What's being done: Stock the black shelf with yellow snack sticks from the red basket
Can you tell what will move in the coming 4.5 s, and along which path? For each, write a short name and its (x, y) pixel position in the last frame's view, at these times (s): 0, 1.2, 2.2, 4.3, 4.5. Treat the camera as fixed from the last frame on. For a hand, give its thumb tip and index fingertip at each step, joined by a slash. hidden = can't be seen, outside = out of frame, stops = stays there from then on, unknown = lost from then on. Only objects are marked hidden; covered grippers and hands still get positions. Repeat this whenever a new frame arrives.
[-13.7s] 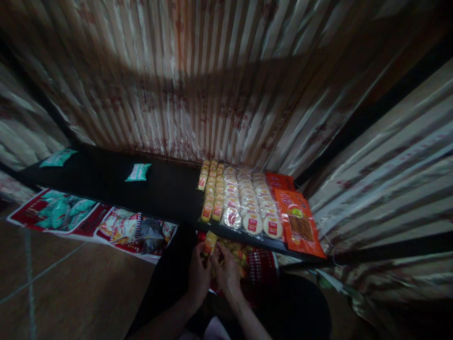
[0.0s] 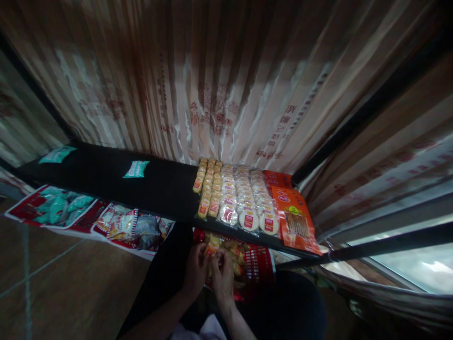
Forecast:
yellow wrapped snack stick: (212, 248) (188, 201) (196, 190) (198, 184) (198, 185)
left hand: (208, 256)/(208, 248) (186, 207)/(186, 202) (192, 197)/(196, 193) unknown
right hand: (214, 254)/(215, 254) (186, 208)/(189, 202) unknown

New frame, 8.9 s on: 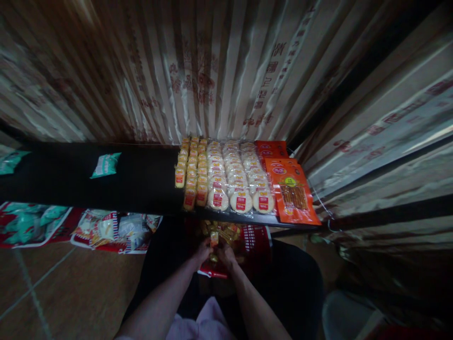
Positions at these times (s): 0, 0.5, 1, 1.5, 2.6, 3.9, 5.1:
yellow wrapped snack stick: (214, 240) (215, 239) (211, 239) (207, 242) (206, 248) (209, 243) (203, 241)
left hand: (213, 253)/(217, 239) (213, 249)/(215, 239) (208, 252)/(211, 240) (211, 250)/(210, 243) (205, 246)/(206, 241) (207, 249)/(209, 245) (201, 251)/(202, 242)

